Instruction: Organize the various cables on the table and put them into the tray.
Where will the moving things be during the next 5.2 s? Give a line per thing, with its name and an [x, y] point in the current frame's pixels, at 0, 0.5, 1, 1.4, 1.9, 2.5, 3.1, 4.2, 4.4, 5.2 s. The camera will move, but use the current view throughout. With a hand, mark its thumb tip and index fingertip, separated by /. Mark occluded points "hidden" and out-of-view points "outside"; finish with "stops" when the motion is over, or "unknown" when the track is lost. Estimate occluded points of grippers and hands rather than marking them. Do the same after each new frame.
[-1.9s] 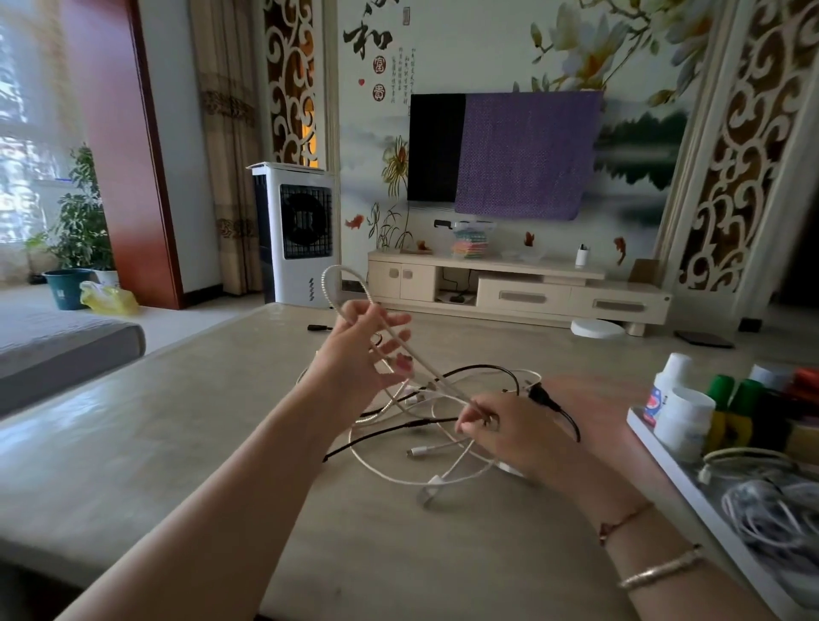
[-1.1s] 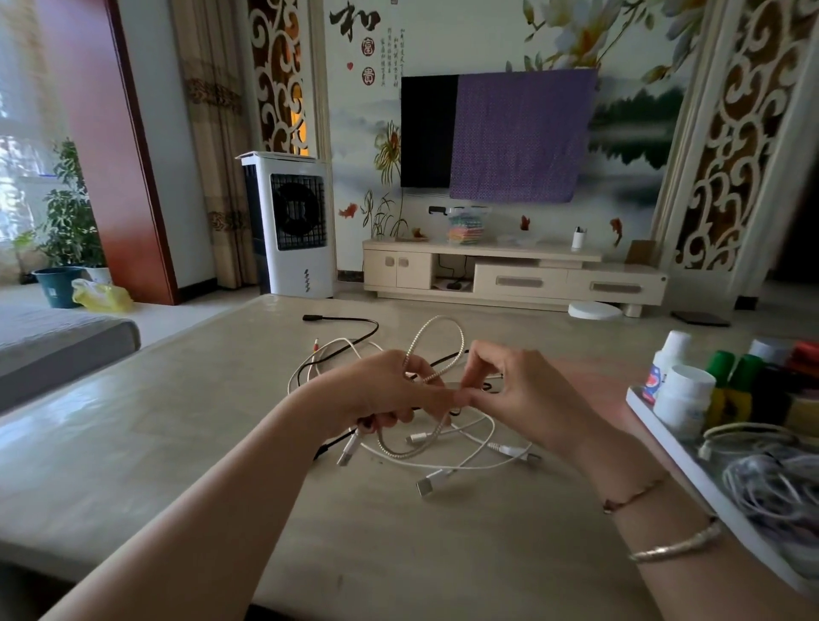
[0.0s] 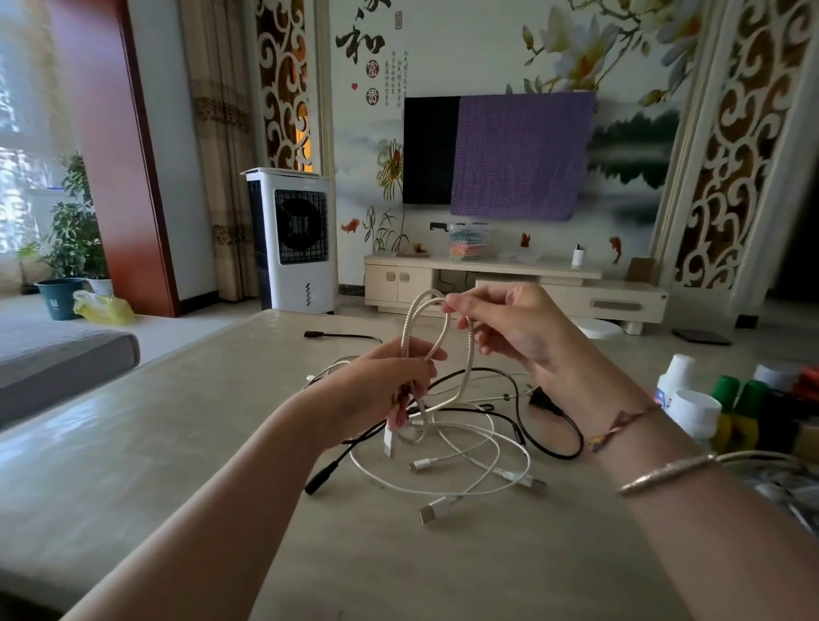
white braided cable with red connectors: [425, 359] [405, 347] [396, 343] [396, 360] [403, 375] [407, 378] [446, 418] [386, 375] [386, 376] [403, 394]
black elastic band: hidden hidden hidden [406, 377] hidden hidden [412, 514] [431, 435] [428, 430] [427, 405]
left hand: [430, 386]/[447, 365] [440, 354]/[429, 366] [424, 323]/[412, 338] [412, 337]/[411, 357] [416, 344]/[419, 366] [422, 356]/[439, 361] [476, 407]/[493, 416] [398, 351]/[420, 371] [390, 351]/[412, 367] [419, 368]/[429, 386]
right hand: [446, 303]/[445, 309] [442, 299]/[437, 287] [408, 403]/[400, 407] [489, 346]/[479, 358] [478, 380]/[466, 387] [437, 400]/[438, 381] [465, 375]/[455, 332] [425, 460]/[427, 432] [430, 437]/[434, 414] [423, 410]/[426, 402]

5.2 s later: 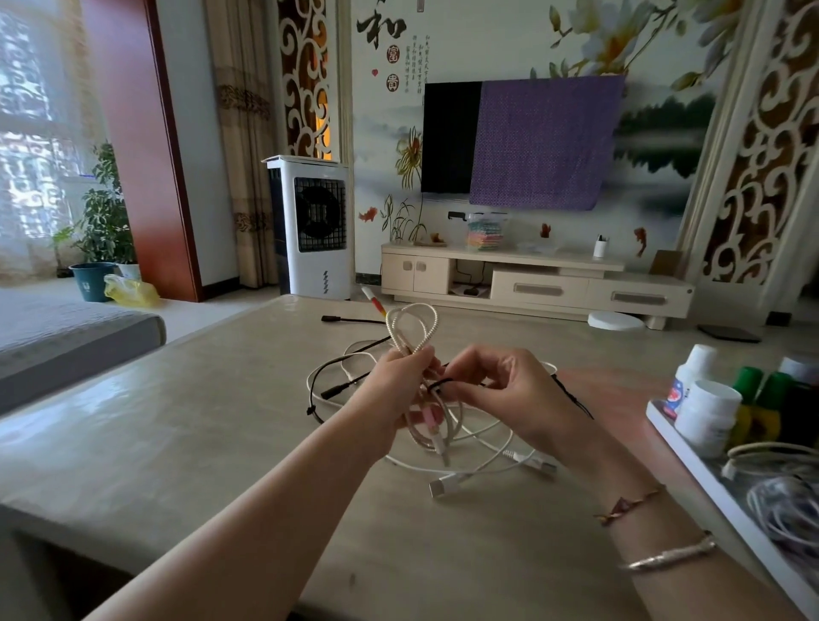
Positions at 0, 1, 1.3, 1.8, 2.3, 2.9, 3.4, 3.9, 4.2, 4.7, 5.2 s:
white braided cable with red connectors: [417, 375] [427, 361] [441, 350] [463, 396] [446, 408] [451, 411] [478, 378] [524, 373] [680, 364] outside outside
black elastic band: [440, 385] [456, 378] [489, 334] [518, 338] [467, 395] [462, 404] [484, 366] [503, 367] [631, 400] outside hidden
left hand: [433, 350]/[443, 368] [445, 337]/[438, 362] [458, 326]/[453, 354] [483, 392]/[461, 418] [470, 408]/[440, 423] [486, 411]/[473, 402] [466, 368]/[483, 364] [516, 371]/[500, 374] [642, 346]/[634, 358] outside outside
right hand: [436, 390]/[440, 382] [476, 358]/[497, 379] [492, 329]/[487, 315] [531, 299]/[482, 318] [469, 373]/[465, 375] [482, 402]/[472, 394] [519, 347]/[520, 348] [546, 351]/[546, 344] [679, 340]/[680, 327] outside outside

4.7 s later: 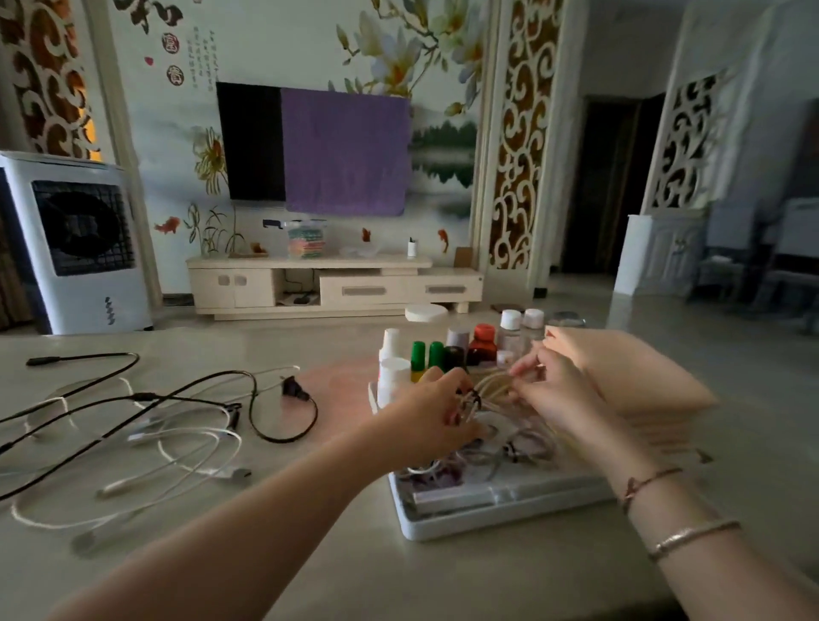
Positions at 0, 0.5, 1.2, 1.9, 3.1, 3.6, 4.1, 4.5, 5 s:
white braided cable with red connectors: [476, 399] [453, 430] [399, 444] stops
black power cord: [211, 376] [211, 376] [143, 391] [133, 395] [110, 449] [98, 447] [88, 399] [110, 393] [61, 345]
short black adapter cable: [77, 410] [77, 410] [77, 410] [77, 410] [77, 410] [77, 410] [142, 445] [75, 531] [29, 550]
left hand: [485, 427]/[475, 393] [458, 428]/[451, 406] [99, 416]/[110, 409] [132, 383]/[155, 409] [150, 398]/[168, 427] [109, 444]/[144, 428] [135, 408]/[127, 387] [165, 406]/[162, 393] [103, 337]/[110, 330]
right hand: [509, 379]/[504, 376] [479, 413]/[480, 383] [187, 395]/[177, 397] [140, 415]/[147, 410] [169, 402]/[130, 392] [177, 424]/[163, 398] [146, 364]/[156, 368] [140, 361]/[147, 366] [155, 410]/[148, 395]

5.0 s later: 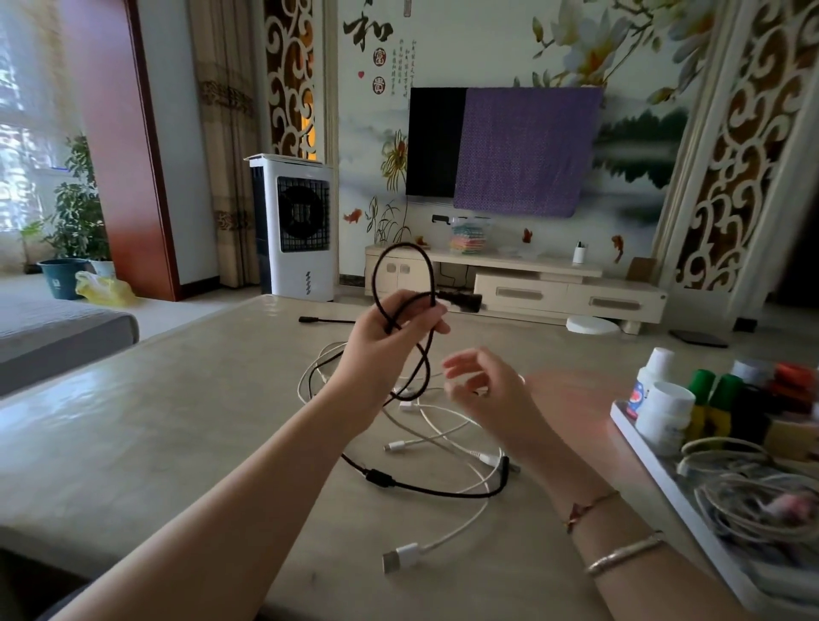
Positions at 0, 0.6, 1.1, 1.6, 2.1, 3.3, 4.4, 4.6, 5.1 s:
black power cord: [409, 316] [400, 301] [374, 337] [427, 382] [430, 386] [426, 342] [394, 356] [423, 374] [438, 384]
black elastic band: hidden hidden hidden [460, 338] hidden hidden [378, 296] [421, 314] [453, 330]
left hand: [437, 314]/[441, 309] [430, 286]/[436, 256] [383, 321]/[393, 293] [474, 394]/[469, 362] [451, 390]/[477, 377] [464, 345]/[463, 341] [421, 334]/[424, 350] [479, 377]/[456, 383] [460, 375]/[456, 401]
right hand: [446, 386]/[442, 370] [390, 389]/[384, 398] [500, 344]/[484, 323] [457, 358]/[464, 331] [509, 350]/[495, 318] [436, 368]/[430, 373] [491, 342]/[470, 332] [470, 346]/[454, 333] [486, 343]/[482, 324]

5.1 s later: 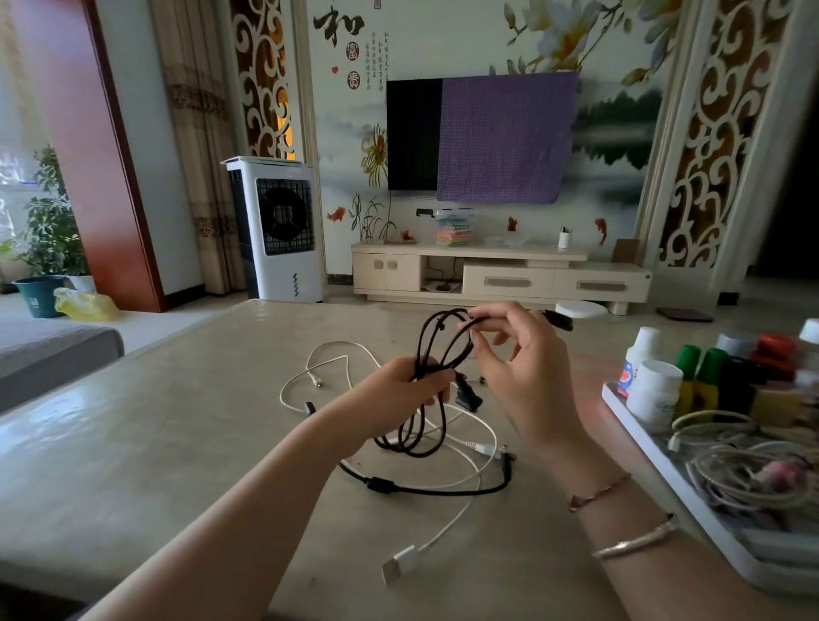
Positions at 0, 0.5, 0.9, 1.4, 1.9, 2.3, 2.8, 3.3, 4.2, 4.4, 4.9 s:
black power cord: [429, 378] [408, 360] [430, 371] [435, 377] [425, 379] [425, 383] [414, 382] [409, 369] [394, 346] [396, 331] [416, 336]
black elastic band: [440, 323] [410, 301] [432, 311] [448, 330] [424, 356] [431, 346] [430, 354] [434, 350] [431, 370] [457, 317] [464, 329]
left hand: [450, 368]/[448, 394] [436, 345]/[425, 370] [478, 364]/[466, 392] [452, 388]/[452, 411] [438, 388]/[436, 409] [453, 385]/[454, 395] [426, 392]/[436, 403] [444, 351]/[440, 371] [415, 338]/[416, 359] [415, 321]/[416, 345] [434, 336]/[435, 353]
right hand: [474, 334]/[469, 315] [472, 339]/[497, 356] [467, 328]/[471, 332] [448, 337]/[453, 326] [430, 360]/[425, 352] [437, 354]/[437, 342] [431, 360]/[432, 355] [439, 348]/[445, 354] [439, 359]/[450, 399] [458, 332]/[440, 312] [478, 314]/[432, 342]

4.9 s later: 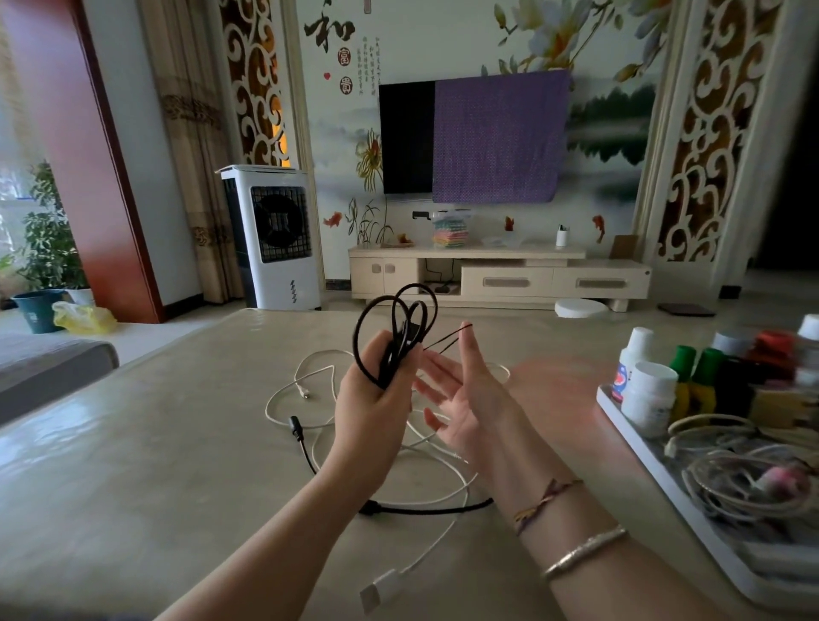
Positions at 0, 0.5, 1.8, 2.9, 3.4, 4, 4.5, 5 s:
black power cord: [397, 346] [410, 354] [403, 380] [395, 406] [408, 383] [469, 363] [807, 396] [776, 450]
black elastic band: [448, 337] [482, 320] [435, 344] [392, 388] [405, 373] hidden hidden hidden
left hand: [415, 345]/[416, 364] [431, 358]/[432, 373] [424, 400]/[402, 418] [417, 417]/[375, 435] [416, 378]/[406, 377] [473, 371]/[451, 355] [796, 406]/[774, 384] [756, 429]/[767, 422]
right hand: [462, 321]/[416, 350] [496, 310]/[430, 319] [443, 359]/[429, 338] [385, 393]/[388, 384] [434, 333]/[422, 369] [476, 323]/[479, 333] outside/[811, 369] [808, 435]/[783, 428]

